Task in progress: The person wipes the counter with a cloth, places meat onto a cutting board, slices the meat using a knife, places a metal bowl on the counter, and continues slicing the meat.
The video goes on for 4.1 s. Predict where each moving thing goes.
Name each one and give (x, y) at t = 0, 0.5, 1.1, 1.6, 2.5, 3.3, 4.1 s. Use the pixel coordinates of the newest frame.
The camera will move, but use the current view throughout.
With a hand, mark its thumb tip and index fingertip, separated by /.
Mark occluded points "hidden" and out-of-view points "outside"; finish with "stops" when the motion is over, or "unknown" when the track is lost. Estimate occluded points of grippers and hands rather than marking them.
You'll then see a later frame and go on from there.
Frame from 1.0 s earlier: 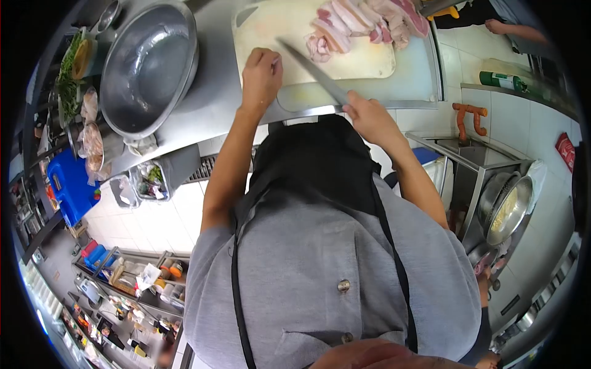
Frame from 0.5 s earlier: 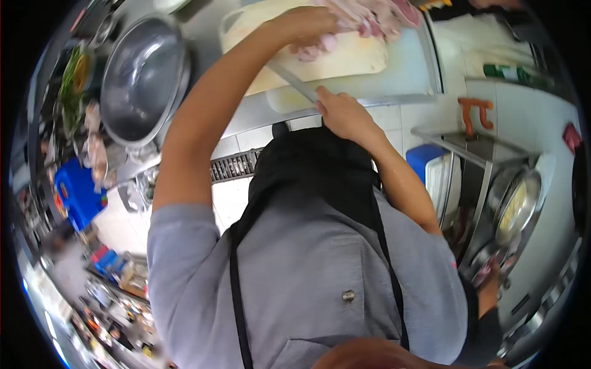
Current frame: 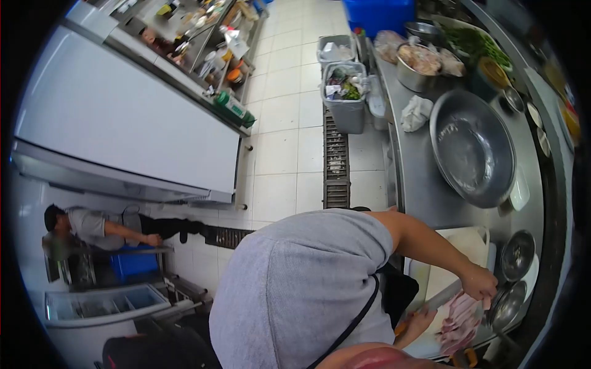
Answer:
long kitchen knife with orange handle: (438, 301) (447, 296) (453, 292) (450, 294) (453, 291) (448, 289) (440, 299)
strip of raw pork belly: (486, 300) (471, 284) (454, 266) (452, 270) (459, 273) stops
left hand: (477, 302)/(482, 299) (453, 276)/(457, 273) (453, 263)/(455, 261) (452, 262)/(457, 259) (461, 267)/(473, 269) (452, 279)/(457, 280) (455, 275)/(459, 276)
right hand: (428, 305)/(432, 303) (435, 304)/(437, 302) (440, 298)/(442, 297) (438, 300)/(443, 298) (438, 300)/(437, 303) (427, 304)/(428, 305) (418, 313)/(418, 317)

